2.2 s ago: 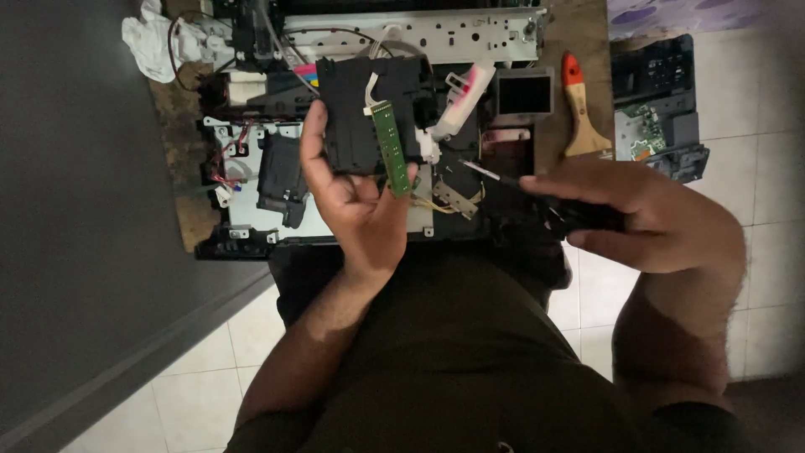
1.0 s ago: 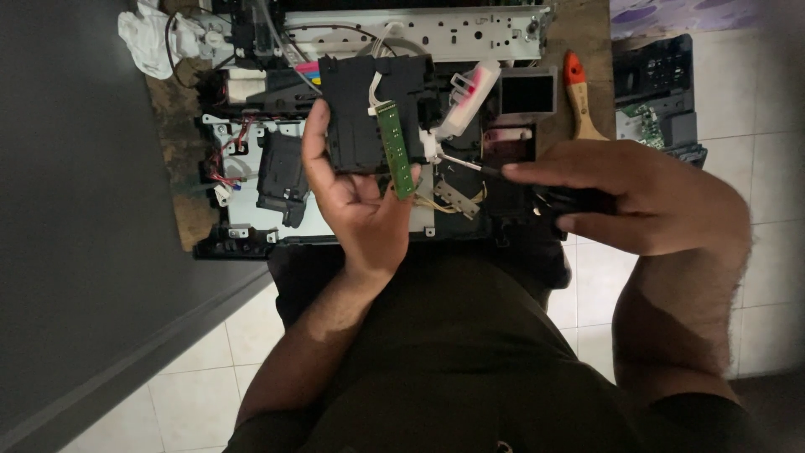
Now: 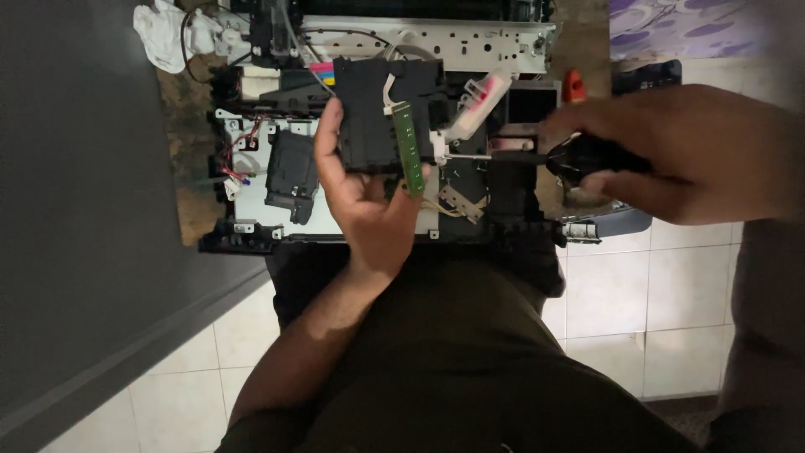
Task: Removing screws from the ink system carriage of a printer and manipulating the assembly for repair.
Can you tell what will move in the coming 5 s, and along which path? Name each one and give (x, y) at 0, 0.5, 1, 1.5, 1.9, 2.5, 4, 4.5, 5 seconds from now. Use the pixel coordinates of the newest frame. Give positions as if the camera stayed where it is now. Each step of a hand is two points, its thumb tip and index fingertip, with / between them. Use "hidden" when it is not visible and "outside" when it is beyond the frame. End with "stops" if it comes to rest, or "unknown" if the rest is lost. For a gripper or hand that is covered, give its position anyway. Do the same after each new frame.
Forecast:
black ink carriage assembly: (391, 115) (392, 117) (388, 118) (391, 119) (388, 100) (386, 73) (383, 110) stops
black-handled screwdriver: (572, 159) (577, 161) (576, 159) (576, 156) (577, 149) (580, 138) (567, 173) stops
narrow green circuit board with white wires: (409, 148) (409, 150) (406, 153) (409, 155) (404, 134) (402, 103) (401, 152) stops
left hand: (426, 168)/(335, 107) (422, 167)/(338, 107) (423, 170)/(336, 107) (422, 173)/(338, 108) (417, 158)/(337, 88) (416, 128)/(333, 55) (403, 164)/(328, 99) stops
right hand: (588, 184)/(545, 134) (591, 215)/(594, 141) (592, 233)/(578, 142) (591, 177)/(562, 127) (601, 197)/(573, 121) (600, 170)/(563, 104) (586, 214)/(565, 164) (581, 207)/(555, 146) (594, 208)/(554, 142)

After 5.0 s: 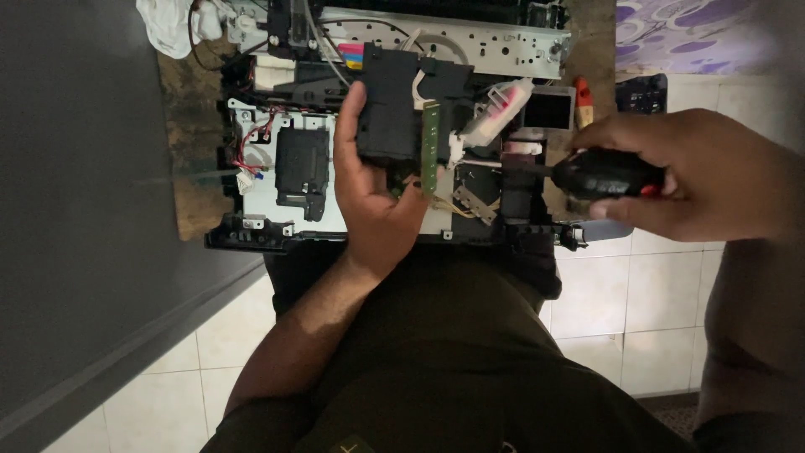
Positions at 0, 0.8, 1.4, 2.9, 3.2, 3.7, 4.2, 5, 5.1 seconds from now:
right hand: (612, 211)/(574, 145) (607, 202)/(563, 139) (607, 205)/(600, 153) (597, 201)/(555, 159) (601, 219)/(575, 169) (597, 226)/(588, 157) (603, 224)/(595, 157) (603, 202)/(576, 138) (600, 187)/(569, 138)

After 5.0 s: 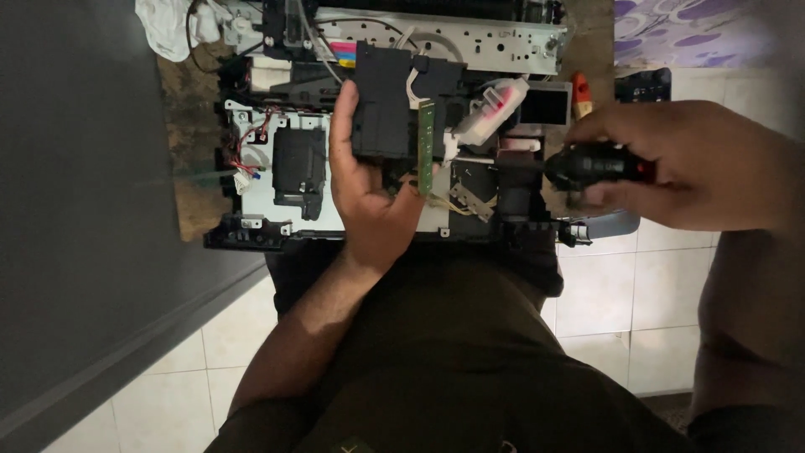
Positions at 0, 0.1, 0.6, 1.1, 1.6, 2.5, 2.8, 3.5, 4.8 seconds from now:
black ink carriage assembly: (409, 104) (409, 104) (408, 104) (408, 105) (411, 110) (417, 111) (422, 112) (433, 117) (439, 114)
black-handled screwdriver: (575, 165) (576, 165) (574, 169) (572, 178) (573, 185) (700, 152) (661, 146) (625, 80) (593, 65)
narrow green circuit board with white wires: (425, 146) (425, 146) (423, 146) (424, 146) (425, 151) (438, 158) (445, 163) (459, 169) hidden
left hand: (431, 160)/(349, 90) (432, 159)/(348, 90) (434, 162)/(349, 91) (431, 162)/(340, 90) (430, 158)/(349, 89) (426, 165)/(351, 94) (440, 164)/(357, 93) (433, 179)/(368, 102) (438, 181)/(381, 100)
right hand: (599, 198)/(572, 134) (596, 183)/(565, 134) (592, 197)/(564, 152) (583, 228)/(534, 155) (586, 220)/(526, 168) (699, 177)/(683, 126) (666, 148)/(671, 100) (613, 80)/(612, 43) (628, 51)/(630, 18)

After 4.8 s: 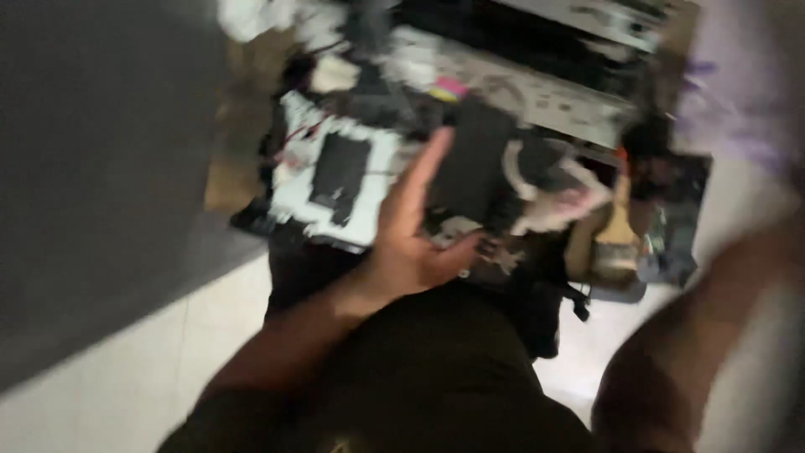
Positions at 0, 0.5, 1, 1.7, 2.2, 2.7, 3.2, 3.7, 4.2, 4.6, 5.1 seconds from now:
black ink carriage assembly: (497, 167) (485, 172) (496, 174) (478, 158) (485, 174) (504, 205) (502, 200) (473, 185) (459, 174) (447, 189) (519, 225)
narrow green circuit board with white wires: hidden (499, 243) (503, 248) (495, 215) (498, 236) (523, 276) (529, 264) (535, 251) (493, 248) hidden hidden
left hand: (478, 231)/(442, 138) (483, 237)/(437, 140) (479, 235)/(444, 140) (482, 220)/(423, 127) (466, 233)/(417, 153) (478, 274)/(439, 184) (501, 244)/(486, 200) (463, 237)/(445, 168) (439, 226)/(419, 146) (440, 246)/(424, 192) (507, 278)/(484, 175)

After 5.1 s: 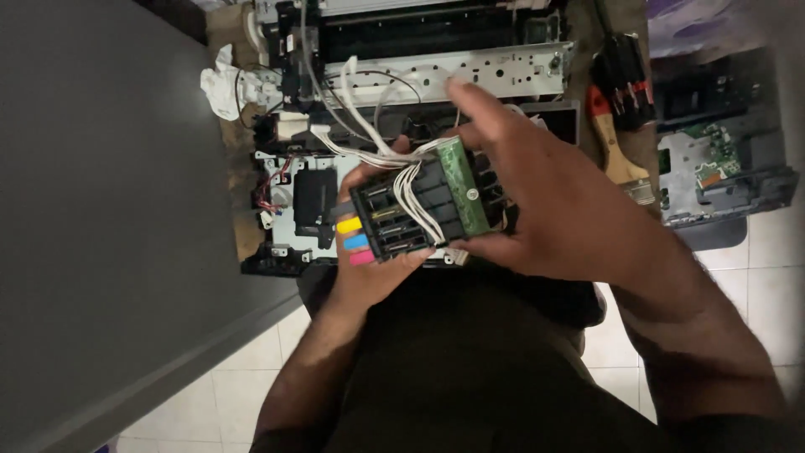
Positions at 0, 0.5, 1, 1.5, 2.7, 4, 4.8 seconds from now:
black ink carriage assembly: (428, 199) (418, 199) (418, 203) (416, 202) (415, 174) (426, 160) (421, 159)
left hand: (428, 249)/(386, 164) (420, 277)/(366, 189) (420, 252)/(385, 182) (423, 248)/(398, 174) (419, 219)/(375, 126) (411, 210)/(373, 125) (412, 203)/(369, 125)
right hand: (458, 259)/(454, 77) (449, 253)/(446, 77) (452, 255)/(456, 85) (447, 250)/(451, 88) (434, 270)/(472, 238) (469, 229)/(467, 236) (468, 198)/(473, 199)

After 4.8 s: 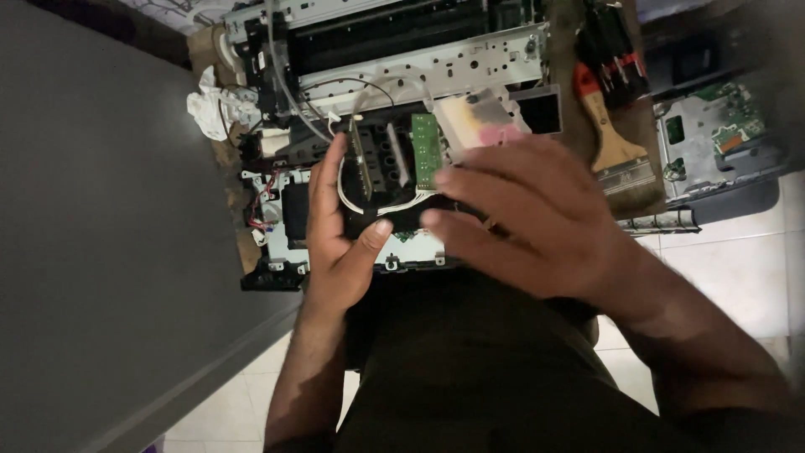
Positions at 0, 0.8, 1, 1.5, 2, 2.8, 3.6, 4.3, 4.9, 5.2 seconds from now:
black ink carriage assembly: (390, 170) (378, 172) (377, 171) (380, 167) (382, 167) (383, 166) (386, 170) (380, 168) stops
narrow green circuit board with white wires: (426, 151) (409, 151) (402, 148) (419, 138) (413, 129) (404, 148) (404, 147) (398, 151) (394, 150) (402, 154)
left hand: (383, 216)/(335, 140) (376, 222)/(324, 145) (377, 221)/(323, 147) (379, 217)/(316, 147) (381, 218)/(318, 147) (385, 219)/(325, 148) (390, 220)/(325, 150) (383, 219)/(302, 151) stops
right hand: (436, 208)/(436, 212) (427, 181)/(416, 187) (423, 173)/(423, 187) (433, 169)/(438, 185) (435, 162)/(435, 166) (431, 180)/(430, 182) (423, 174)/(433, 179) (414, 179)/(423, 182) (404, 180)/(426, 182) (413, 189)/(432, 187)

